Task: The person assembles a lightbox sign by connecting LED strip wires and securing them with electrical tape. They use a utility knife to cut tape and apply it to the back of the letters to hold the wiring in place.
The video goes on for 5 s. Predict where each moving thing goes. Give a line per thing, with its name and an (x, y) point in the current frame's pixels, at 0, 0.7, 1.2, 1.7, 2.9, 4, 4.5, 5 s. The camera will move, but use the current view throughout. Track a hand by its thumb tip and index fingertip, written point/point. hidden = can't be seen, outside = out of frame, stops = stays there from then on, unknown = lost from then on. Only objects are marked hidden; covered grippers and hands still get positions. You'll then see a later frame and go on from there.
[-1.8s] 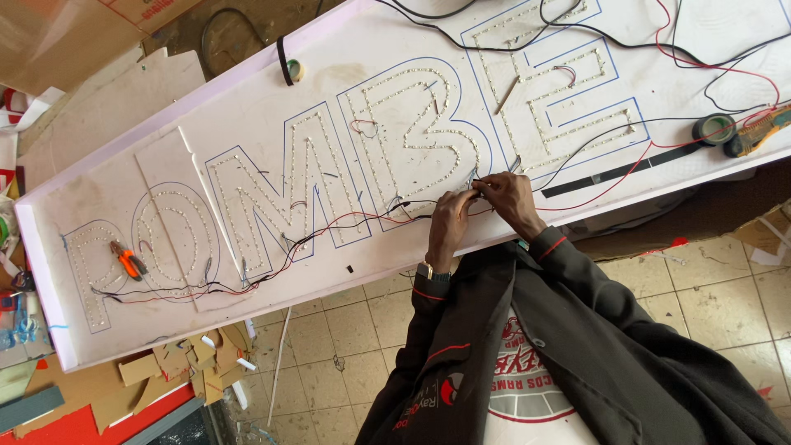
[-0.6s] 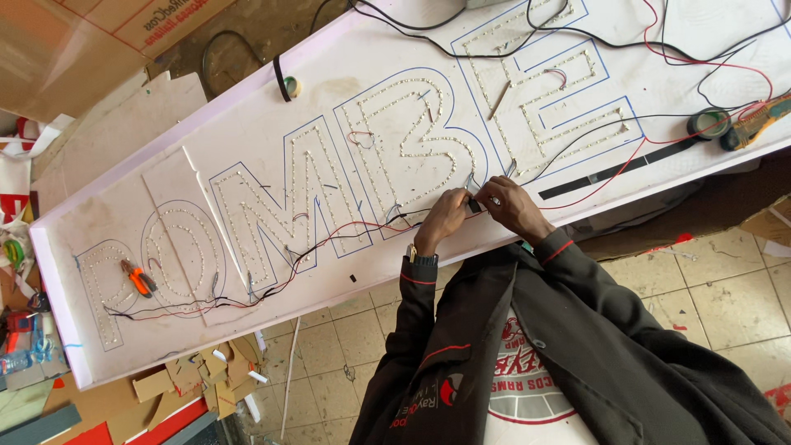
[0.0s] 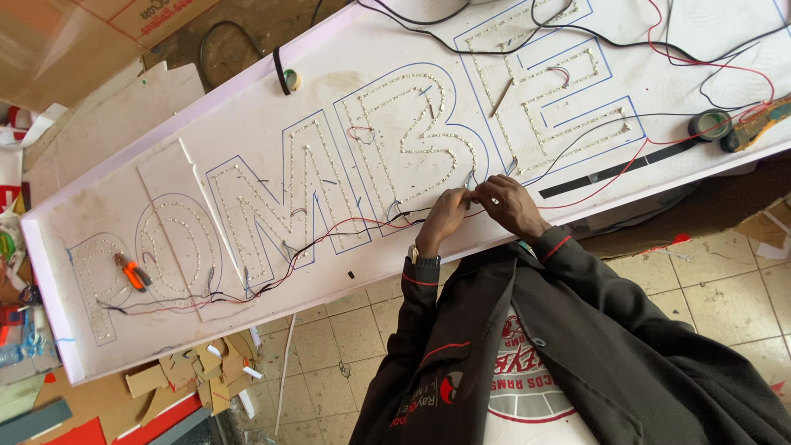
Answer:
right hand: (471, 195)/(476, 197) (469, 189)/(474, 193) (467, 189)/(472, 192) (473, 190)/(471, 180) (475, 197)/(473, 196) (468, 204)/(469, 203) (477, 189)/(475, 189) (472, 200)/(473, 197)

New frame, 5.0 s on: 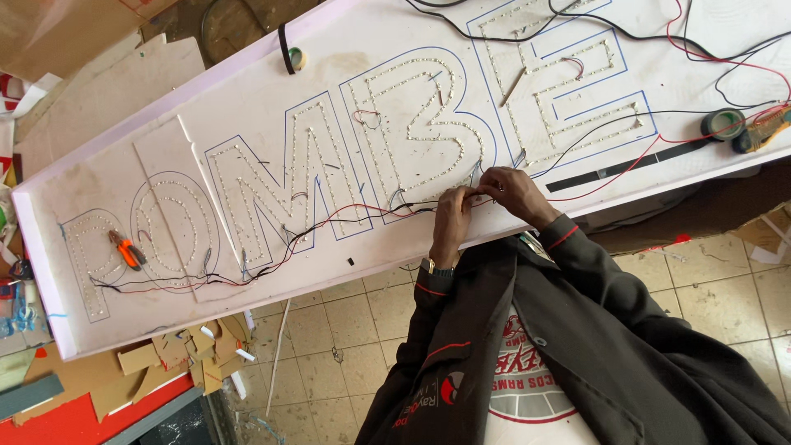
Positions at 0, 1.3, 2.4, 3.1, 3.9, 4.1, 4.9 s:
short piece of black tape: (475, 192) (474, 187) (474, 187) (475, 188) (491, 187) stops
left hand: (474, 196)/(479, 193) (476, 190)/(477, 192) (470, 196)/(476, 195) (470, 195)/(477, 187) (399, 201)/(401, 194) (399, 205)/(401, 198) (408, 209)/(409, 203)
right hand: (478, 190)/(480, 187) (482, 191)/(482, 191) (477, 191)/(478, 189) (476, 192)/(484, 188) (419, 202)/(413, 193) (405, 203)/(402, 196) (410, 198)/(408, 191)

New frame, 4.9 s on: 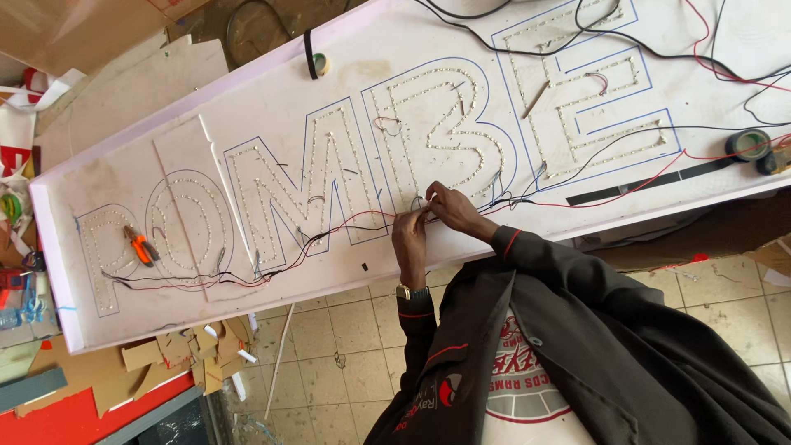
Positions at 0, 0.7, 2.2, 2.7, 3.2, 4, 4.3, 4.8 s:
short piece of black tape: (580, 199) (580, 199) (580, 199) (595, 195) (610, 190) (614, 191) (620, 190) (610, 193)
left hand: (427, 216)/(428, 210) (423, 215)/(425, 214) (546, 224)/(546, 221) (626, 193)/(629, 181) (616, 193)/(618, 190) (620, 190)/(623, 182) (624, 188)/(629, 187) (620, 184)/(623, 184)
right hand: (428, 205)/(427, 198) (429, 213)/(431, 214) (575, 225)/(576, 229) (632, 194)/(628, 185) (641, 187)/(637, 189) (647, 185)/(641, 183) (651, 192)/(643, 187) (675, 196)/(664, 195)

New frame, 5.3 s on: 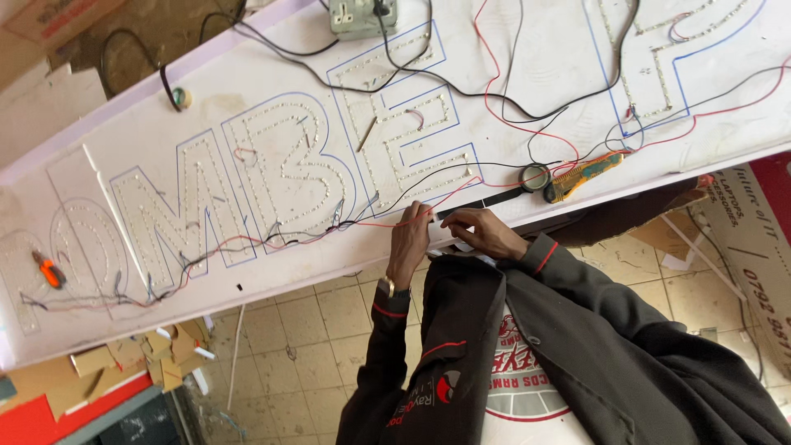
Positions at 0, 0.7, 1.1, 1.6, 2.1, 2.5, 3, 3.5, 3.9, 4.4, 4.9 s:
short piece of black tape: (429, 216) (522, 199) (528, 199) (545, 188) (564, 176) (556, 164) (551, 171) (551, 179) (555, 175) (558, 173) (555, 167)
left hand: (433, 216)/(431, 220) (513, 198)/(522, 194) (524, 195)/(531, 187) (541, 185)/(537, 178) (531, 161)/(527, 151) (553, 171)/(559, 159) (551, 170)/(558, 163) (546, 174)/(552, 173) (545, 174)/(557, 174) (552, 185)/(552, 169) (556, 186)/(561, 181)
right hand: (450, 227)/(442, 225) (553, 183)/(514, 183) (536, 211)/(532, 206) (556, 194)/(554, 191) (567, 182)/(563, 186) (553, 174)/(551, 170) (553, 173)/(553, 165) (560, 181)/(550, 191) (564, 178)/(559, 169) (560, 168)/(563, 167) (554, 160)/(560, 163)

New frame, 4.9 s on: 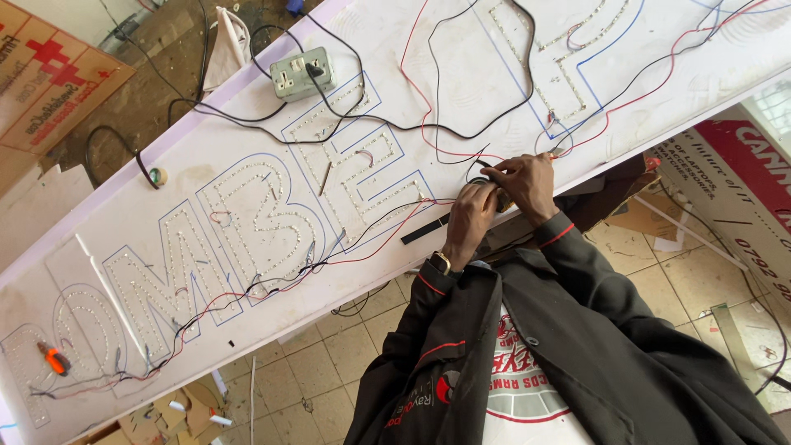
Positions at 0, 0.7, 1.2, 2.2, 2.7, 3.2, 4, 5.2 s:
right hand: (486, 169)/(493, 171) (503, 190)/(501, 189) (501, 174)/(506, 174) (503, 193)/(503, 189) (497, 189)/(505, 185) (496, 177)/(499, 176) (505, 196)/(503, 194) (507, 189)/(499, 182)

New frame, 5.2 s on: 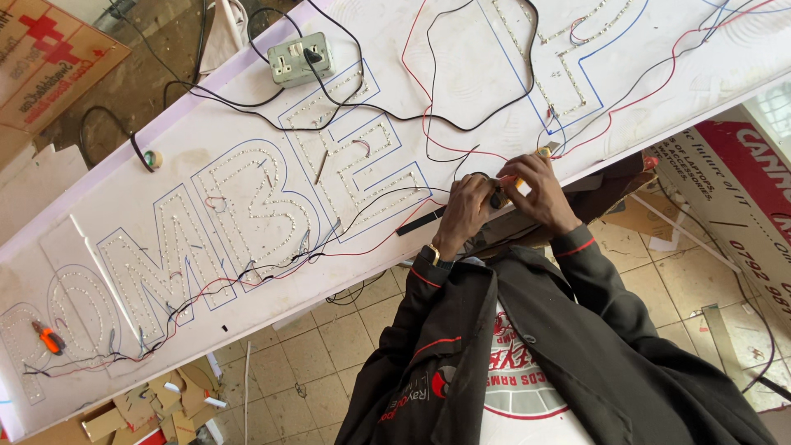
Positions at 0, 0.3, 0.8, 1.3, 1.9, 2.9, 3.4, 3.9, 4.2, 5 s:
left hand: (487, 190)/(498, 187) (490, 184)/(498, 189) (492, 189)/(493, 194) (495, 191)/(494, 188) (487, 192)/(493, 190) (485, 182)/(487, 191) (478, 185)/(483, 182) (467, 196)/(466, 188) (410, 235)/(408, 231) (406, 240)/(405, 241)
right hand: (504, 184)/(497, 177) (503, 188)/(499, 184) (503, 187)/(505, 183) (501, 183)/(504, 183) (499, 192)/(499, 179) (502, 183)/(498, 171) (499, 181)/(495, 179) (499, 189)/(493, 177) (499, 193)/(491, 190) (472, 219)/(463, 223)

